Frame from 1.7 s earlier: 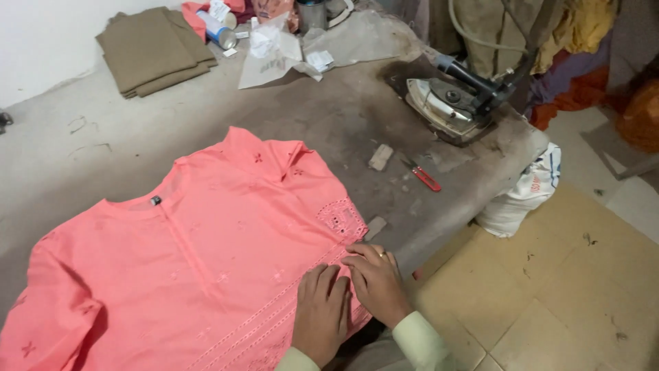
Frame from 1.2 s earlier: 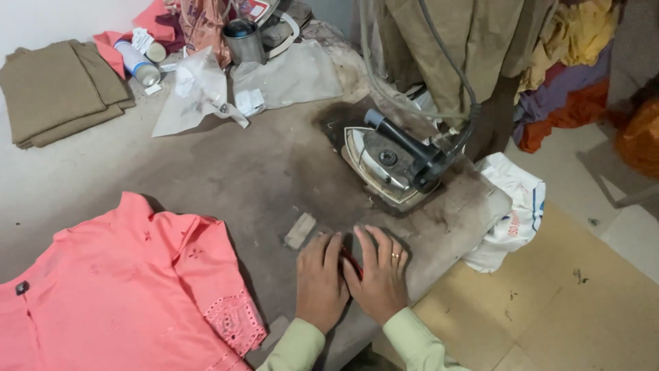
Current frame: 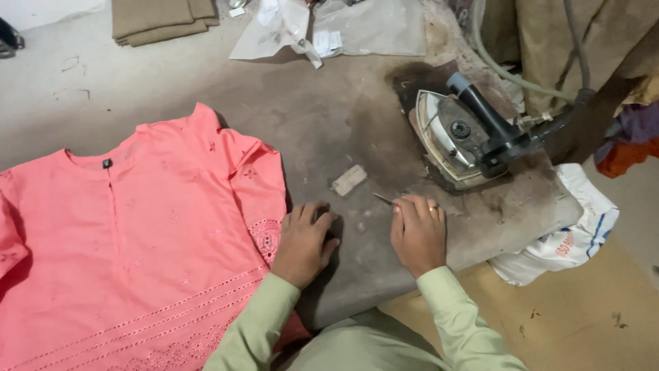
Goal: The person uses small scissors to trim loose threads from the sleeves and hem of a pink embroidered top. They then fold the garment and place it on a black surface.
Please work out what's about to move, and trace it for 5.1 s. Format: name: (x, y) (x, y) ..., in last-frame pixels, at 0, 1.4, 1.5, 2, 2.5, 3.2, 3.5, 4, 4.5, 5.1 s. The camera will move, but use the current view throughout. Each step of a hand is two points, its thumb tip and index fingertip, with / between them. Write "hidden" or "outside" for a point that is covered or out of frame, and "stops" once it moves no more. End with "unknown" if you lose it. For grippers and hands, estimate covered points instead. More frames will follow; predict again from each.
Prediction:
pink embroidered top: (124, 263) (116, 269) (118, 265) (109, 262) (117, 258) (121, 259) (122, 258) (127, 247) stops
small red-handled scissors: (394, 206) (341, 220) (341, 212) (340, 218) (345, 222) (344, 231) (370, 230) (360, 229) (341, 239) (339, 238)
left hand: (337, 243)/(335, 220) (270, 213)/(274, 192) (239, 198)/(240, 190) (301, 223)/(319, 200) (310, 211)/(310, 208) (318, 213)/(332, 207) (339, 228)/(343, 214) (333, 219)/(338, 226) (329, 217)/(330, 226) (327, 224)/(328, 230)
right hand: (398, 206)/(396, 205) (326, 212)/(329, 224) (326, 208)/(327, 216) (326, 217)/(327, 227) (322, 224)/(335, 231) (331, 232)/(340, 225) (346, 227)/(353, 223) (365, 229)/(348, 229) (329, 242)/(340, 240) (332, 240)/(337, 234)

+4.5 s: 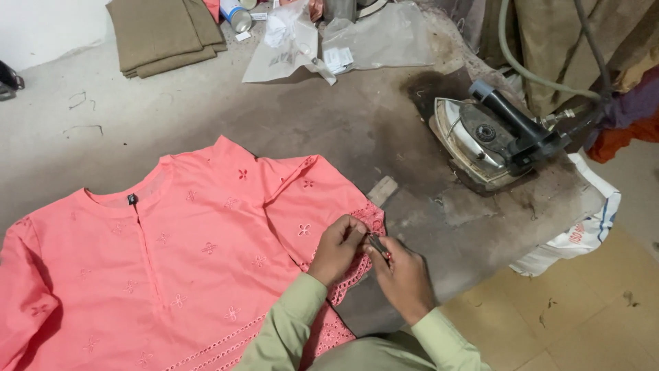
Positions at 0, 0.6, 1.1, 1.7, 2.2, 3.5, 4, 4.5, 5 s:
pink embroidered top: (170, 280) (169, 280) (169, 276) (160, 293) (160, 293) (104, 316) (111, 320) (107, 331) (95, 341)
small red-handled scissors: (379, 246) (378, 246) (377, 242) (391, 261) (113, 363) outside outside outside outside
left hand: (363, 226)/(365, 234) (365, 233)/(366, 239) (362, 228)/(364, 237) (287, 265)/(299, 270) outside outside outside outside outside
right hand: (368, 251)/(377, 247) (371, 248)/(373, 242) (374, 246)/(375, 242) (377, 257)/(383, 252) outside/(97, 362) outside outside outside outside

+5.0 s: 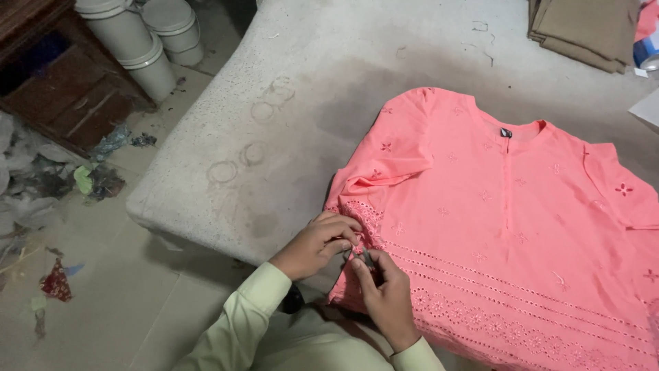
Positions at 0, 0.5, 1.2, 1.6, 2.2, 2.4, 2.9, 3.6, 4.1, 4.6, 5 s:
pink embroidered top: (505, 232) (505, 232) (509, 233) (512, 234) (510, 237) (511, 238) (510, 233) (510, 231) (504, 239) (509, 245) (506, 244)
small red-handled scissors: (371, 265) (369, 266) (375, 259) (408, 236) (429, 235) (426, 247) (370, 245) (389, 187) (373, 260) (386, 262) (395, 256)
left hand: (350, 241)/(354, 246) (353, 241)/(355, 250) (346, 235)/(355, 240) (348, 255)/(348, 261) (326, 226)/(322, 233) (312, 209)/(305, 214) (323, 200)/(319, 169) (359, 257)/(354, 231) (347, 250)/(349, 256) (353, 240)/(354, 248) (354, 237)/(362, 243)
right hand: (355, 262)/(357, 262) (354, 263)/(356, 260) (375, 264)/(367, 274) (391, 223)/(396, 211) (425, 225)/(415, 229) (419, 232)/(408, 236) (369, 242)/(373, 243) (389, 194)/(395, 181) (338, 264)/(363, 248) (368, 258)/(365, 263) (381, 250)/(377, 256)

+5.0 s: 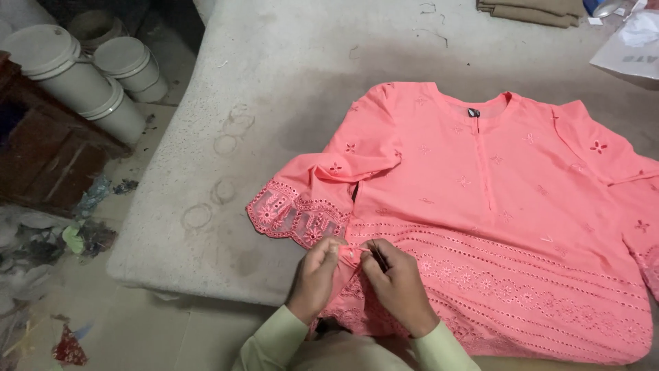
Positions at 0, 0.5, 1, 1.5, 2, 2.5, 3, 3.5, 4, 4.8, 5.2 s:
pink embroidered top: (486, 222) (492, 223) (489, 223) (488, 223) (481, 216) (483, 208) (482, 214) (487, 215) (489, 219) (490, 217) (500, 218)
small red-handled scissors: (379, 258) (394, 245) (400, 229) (426, 228) (399, 243) (413, 234) (424, 223) (379, 255) (374, 269) (388, 274) (513, 308)
left hand: (337, 246)/(346, 250) (349, 269)/(351, 254) (359, 234)/(352, 233) (357, 231)/(345, 230) (353, 230)/(349, 215) (380, 249)/(379, 243) (377, 248)/(370, 249) (346, 233)/(344, 235) (355, 259)/(358, 263) (348, 259)/(341, 274) (480, 293)/(468, 300)
right hand: (364, 255)/(361, 262) (369, 249)/(363, 243) (371, 230)/(375, 223) (417, 210)/(403, 211) (366, 239)/(366, 239) (403, 227)/(393, 240) (409, 210)/(392, 231) (370, 261)/(369, 265) (362, 270)/(368, 274) (373, 269)/(376, 281) (496, 299)/(500, 297)

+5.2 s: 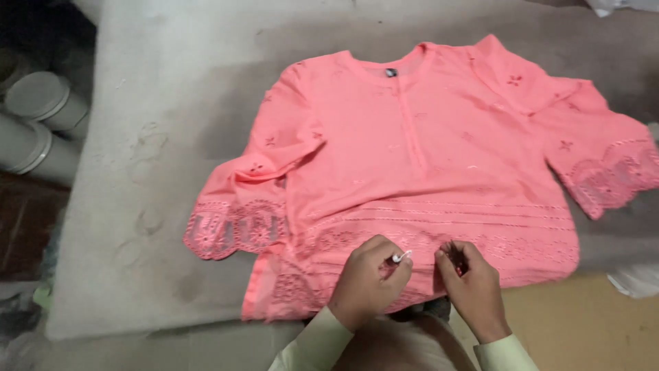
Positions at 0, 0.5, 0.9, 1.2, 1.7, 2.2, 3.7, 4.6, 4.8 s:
pink embroidered top: (414, 180) (428, 192) (439, 192) (436, 193) (443, 196) (441, 195) (436, 192) (452, 190) (459, 190)
small red-handled scissors: (456, 259) (583, 267) (591, 258) (553, 283) (575, 262) (562, 269) (574, 244) (610, 278) (599, 285)
left hand: (408, 259)/(400, 268) (580, 285)/(564, 259) (527, 260)/(526, 246) (507, 257)/(506, 247) (519, 256)/(528, 242) (520, 242)/(531, 243) (575, 253)/(562, 248) (557, 248)/(558, 254) (563, 257)/(561, 262)
right hand: (439, 255)/(444, 251) (567, 263)/(566, 256) (572, 254)/(563, 253) (529, 291)/(545, 291) (551, 261)/(536, 250) (544, 266)/(529, 259) (553, 219)/(569, 234) (641, 218)/(581, 218) (593, 245)/(572, 255)

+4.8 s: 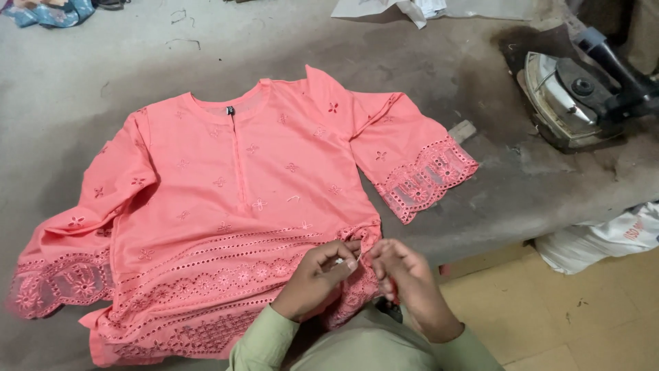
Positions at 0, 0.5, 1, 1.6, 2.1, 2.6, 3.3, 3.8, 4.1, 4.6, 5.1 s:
pink embroidered top: (245, 214) (246, 216) (246, 214) (255, 214) (259, 218) (262, 219) (275, 236) (271, 239) (278, 242) (275, 237) (265, 227)
small red-handled scissors: (391, 285) (373, 268) (408, 262) (408, 234) (382, 219) (397, 212) (384, 165) (312, 170) (301, 134) (309, 116) (300, 88)
left hand: (357, 263)/(355, 268) (361, 280)/(358, 282) (356, 272)/(335, 284) (327, 282)/(313, 288) (283, 252)/(267, 230) (229, 230)/(231, 235) (237, 266)/(238, 264) (237, 168)/(222, 149) (232, 172)/(223, 148) (192, 148)/(190, 150) (172, 129)/(169, 125)
right hand: (383, 247)/(373, 258) (365, 266)/(365, 276) (382, 248)/(397, 262) (388, 230)/(395, 259) (357, 223)/(361, 215) (386, 216)/(385, 219) (365, 169)/(382, 151) (304, 173)/(308, 163) (280, 151)/(293, 120) (283, 131)/(291, 128) (277, 96)/(285, 99)

